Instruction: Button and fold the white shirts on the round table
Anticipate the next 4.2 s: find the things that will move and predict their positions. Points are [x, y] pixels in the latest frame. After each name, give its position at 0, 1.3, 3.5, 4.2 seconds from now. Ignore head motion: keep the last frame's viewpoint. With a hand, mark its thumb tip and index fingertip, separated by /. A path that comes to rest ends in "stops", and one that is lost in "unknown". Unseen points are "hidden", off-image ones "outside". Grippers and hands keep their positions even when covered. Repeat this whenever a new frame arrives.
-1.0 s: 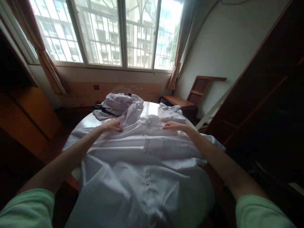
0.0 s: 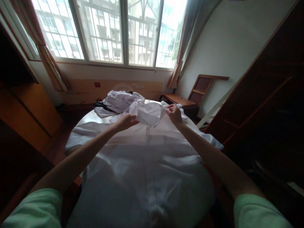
right hand: [166, 108]/[166, 108] [154, 115]/[158, 108] [164, 119]/[164, 116] [158, 121]/[158, 120]

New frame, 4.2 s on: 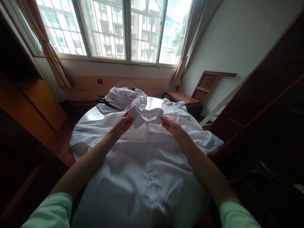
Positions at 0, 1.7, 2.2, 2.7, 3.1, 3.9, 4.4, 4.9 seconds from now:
left hand: [133, 120]/[135, 110] [132, 111]/[133, 114] unknown
right hand: [160, 118]/[160, 116] [161, 117]/[161, 119] [159, 116]/[160, 120] [160, 115]/[158, 118] [168, 109]/[167, 108] [163, 117]/[163, 116] [167, 118]/[165, 116] [166, 120]/[163, 118]

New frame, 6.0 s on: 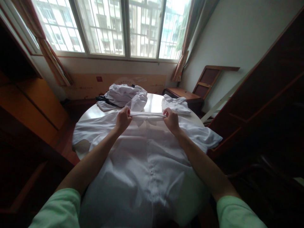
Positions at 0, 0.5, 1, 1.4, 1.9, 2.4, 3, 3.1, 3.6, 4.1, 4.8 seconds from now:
left hand: [128, 117]/[130, 115] [132, 115]/[134, 112] [132, 116]/[134, 109] [132, 115]/[136, 110] [133, 113]/[135, 109] [133, 111]/[135, 109] [133, 115]/[135, 109] [133, 119]/[136, 114] [145, 129]/[148, 122] [142, 126]/[137, 120] [132, 122]/[136, 119]
right hand: [166, 118]/[162, 115] [164, 116]/[160, 112] [161, 115]/[158, 113] [162, 117]/[158, 108] [161, 112]/[159, 109] [162, 111]/[161, 111] [164, 115]/[162, 112] [162, 118]/[159, 116] [143, 131]/[144, 122] [150, 126]/[158, 120] [159, 125]/[157, 119]

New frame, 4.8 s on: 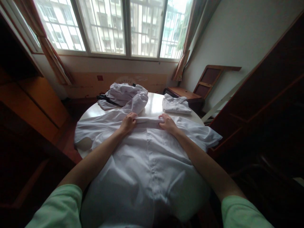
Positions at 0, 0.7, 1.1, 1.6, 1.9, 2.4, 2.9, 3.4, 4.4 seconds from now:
left hand: [134, 120]/[138, 118] [141, 120]/[139, 115] [140, 117]/[139, 117] [139, 111]/[138, 107] [139, 111]/[138, 109] [142, 118]/[145, 115] [149, 127]/[146, 121] [146, 125]/[146, 124] [145, 120]/[143, 122]
right hand: [160, 124]/[158, 118] [160, 118]/[159, 118] [158, 118]/[158, 117] [155, 116]/[153, 116] [149, 123]/[153, 118] [148, 127]/[153, 121] [148, 127]/[153, 121] [148, 125]/[153, 121] [153, 120]/[153, 122]

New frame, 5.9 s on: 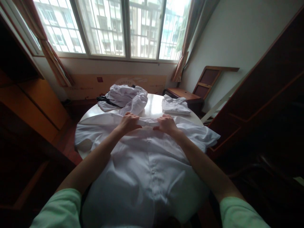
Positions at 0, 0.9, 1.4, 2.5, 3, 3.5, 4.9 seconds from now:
left hand: [141, 127]/[137, 122] [134, 111]/[132, 112] [134, 112]/[132, 111] [140, 121]/[135, 114] [137, 120]/[135, 119] [136, 117]/[130, 119] [133, 117]/[131, 117]
right hand: [154, 129]/[158, 124] [161, 113]/[163, 114] [161, 112]/[164, 113] [163, 110]/[165, 113] [159, 116]/[163, 118] [161, 119]/[163, 118] [171, 109]/[170, 110]

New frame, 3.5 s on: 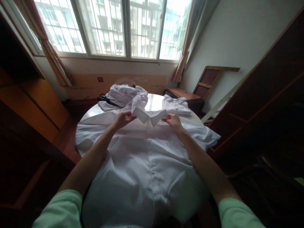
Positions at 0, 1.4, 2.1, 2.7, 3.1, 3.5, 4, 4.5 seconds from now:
white button-up shirt: [150, 159] [150, 158] [150, 158] [150, 156] [149, 156] [148, 153] [148, 152] [147, 150]
left hand: [136, 117]/[130, 119] [133, 117]/[132, 117] [128, 113]/[126, 114] [123, 106]/[122, 107] [129, 108]/[131, 108] [130, 104]/[129, 104] [123, 104]/[113, 108] [109, 96]/[105, 101]
right hand: [161, 119]/[163, 118] [171, 109]/[171, 111] [171, 108]/[175, 112] [174, 111]/[173, 110] [157, 103]/[156, 106] [142, 93]/[145, 98] [159, 88]/[157, 93] [157, 88]/[161, 95]

